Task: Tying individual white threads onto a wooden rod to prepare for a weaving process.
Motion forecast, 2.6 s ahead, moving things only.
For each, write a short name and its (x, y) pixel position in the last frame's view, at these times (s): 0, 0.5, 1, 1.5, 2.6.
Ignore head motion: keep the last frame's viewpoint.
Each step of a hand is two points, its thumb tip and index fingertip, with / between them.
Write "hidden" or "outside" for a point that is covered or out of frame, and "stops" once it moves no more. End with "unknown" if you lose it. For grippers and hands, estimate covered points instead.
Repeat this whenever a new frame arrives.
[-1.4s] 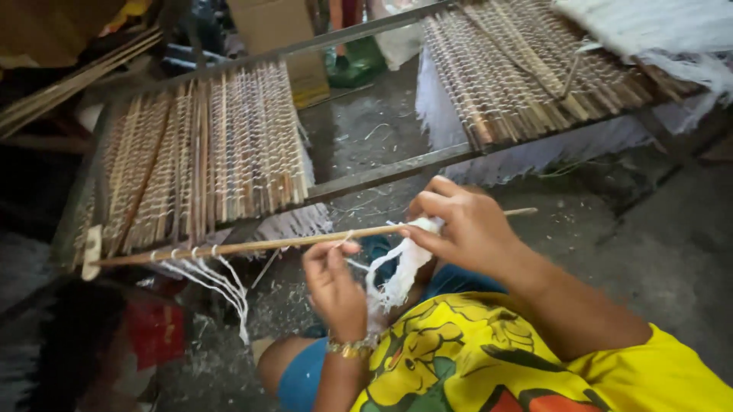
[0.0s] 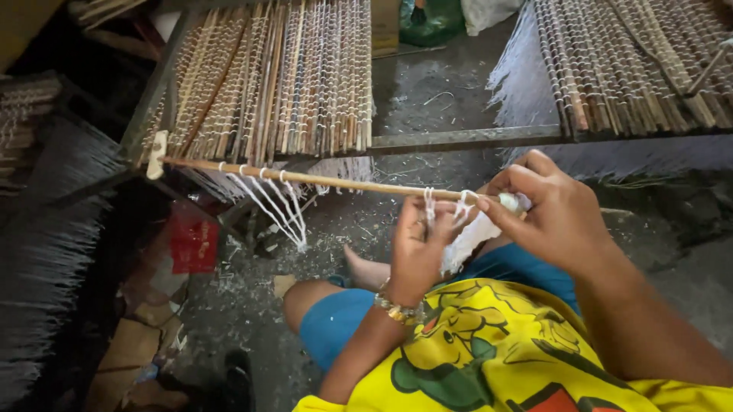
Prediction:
wooden rod: (389, 189) (392, 190) (390, 187) (416, 186) (406, 183)
single white thread: (441, 211) (434, 209) (436, 211) (434, 219) (417, 212)
left hand: (450, 214)/(448, 208) (422, 208)/(431, 207) (462, 215)/(472, 210) (422, 213)/(425, 209) (351, 189)/(366, 199)
right hand: (483, 201)/(491, 196) (483, 204)/(497, 198) (472, 215)/(487, 190) (496, 197)/(507, 182) (480, 194)/(487, 184)

